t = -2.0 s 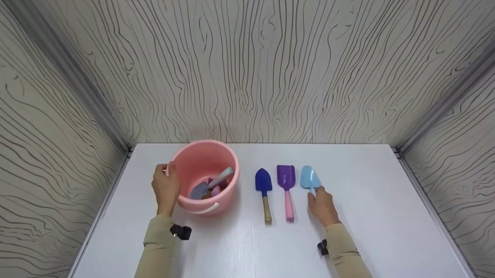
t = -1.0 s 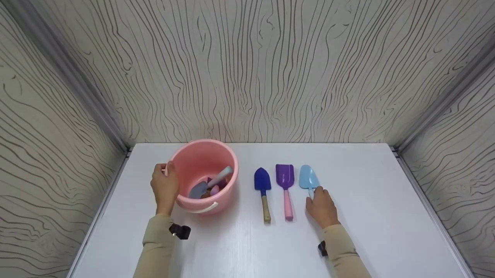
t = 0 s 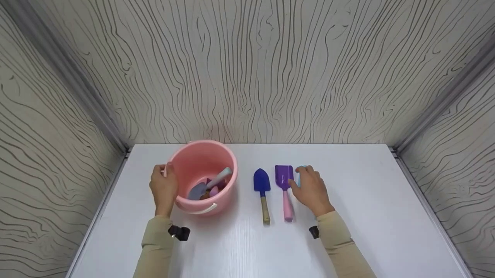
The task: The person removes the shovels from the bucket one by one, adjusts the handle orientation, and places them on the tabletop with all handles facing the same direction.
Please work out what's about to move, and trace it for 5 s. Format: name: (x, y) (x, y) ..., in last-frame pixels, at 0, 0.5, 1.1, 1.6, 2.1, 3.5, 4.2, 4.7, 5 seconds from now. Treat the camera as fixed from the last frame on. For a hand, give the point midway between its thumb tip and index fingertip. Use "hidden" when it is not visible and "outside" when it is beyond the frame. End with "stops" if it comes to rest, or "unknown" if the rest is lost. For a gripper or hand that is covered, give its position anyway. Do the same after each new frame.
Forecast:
light blue shovel with rounded blade: (210, 184) (210, 184) (210, 184) (210, 184) (204, 186) (201, 182) (202, 180) (203, 174) (208, 169)
right hand: (298, 181) (271, 161) (241, 163) (223, 176) (214, 186) (217, 187) (216, 184) (213, 182) (214, 179)

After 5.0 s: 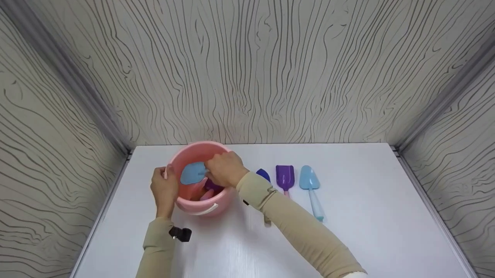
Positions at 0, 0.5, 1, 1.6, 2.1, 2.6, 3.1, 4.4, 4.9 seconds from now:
light blue shovel with rounded blade: (209, 170) (214, 168) (224, 162) (265, 160) (308, 157) (330, 167) (339, 174) (338, 190) (337, 190)
right hand: (215, 179) (216, 176) (227, 169) (269, 167) (311, 165) (334, 174) (343, 182) (344, 195) (343, 196)

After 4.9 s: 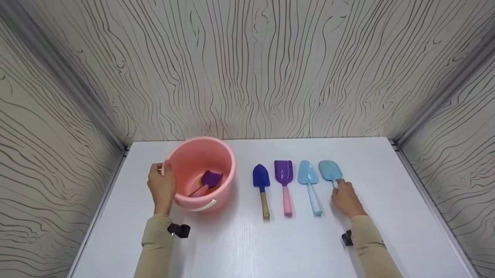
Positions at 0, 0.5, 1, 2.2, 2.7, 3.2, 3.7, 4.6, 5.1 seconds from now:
right hand: (342, 191) (343, 192) (343, 194) (270, 148) (219, 167) (201, 184) (197, 199) (213, 197) (216, 195)

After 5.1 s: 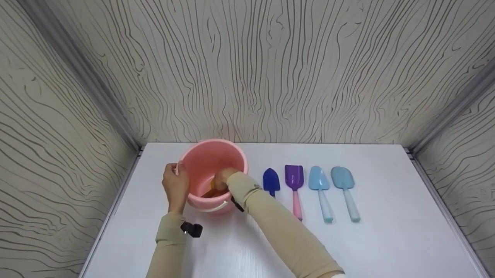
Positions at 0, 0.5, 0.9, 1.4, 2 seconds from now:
purple shovel with pink handle: hidden (216, 180) (219, 168) (238, 150) (310, 140)
right hand: (226, 197) (224, 190) (228, 179) (244, 164) (313, 152)

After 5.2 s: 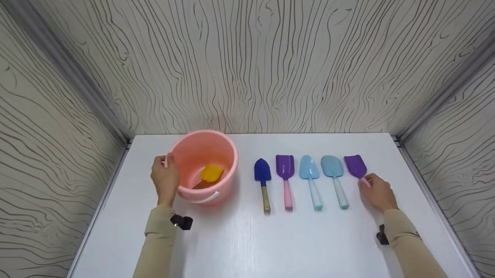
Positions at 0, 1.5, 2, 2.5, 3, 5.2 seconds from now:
right hand: (368, 188) (341, 159) (285, 150) (229, 165) (208, 184) (212, 186)

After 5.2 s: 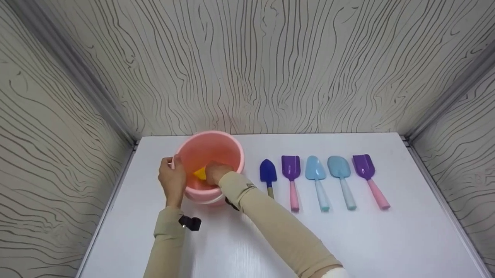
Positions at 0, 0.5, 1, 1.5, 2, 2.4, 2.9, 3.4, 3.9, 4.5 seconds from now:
yellow shovel with wooden handle: (207, 175) (207, 166) (220, 160) (253, 152) (289, 146) (331, 139) (379, 144) (399, 153) (402, 160) (401, 170)
right hand: (218, 187) (216, 180) (226, 169) (257, 162) (292, 155) (335, 147) (381, 151) (399, 159) (405, 166) (404, 175)

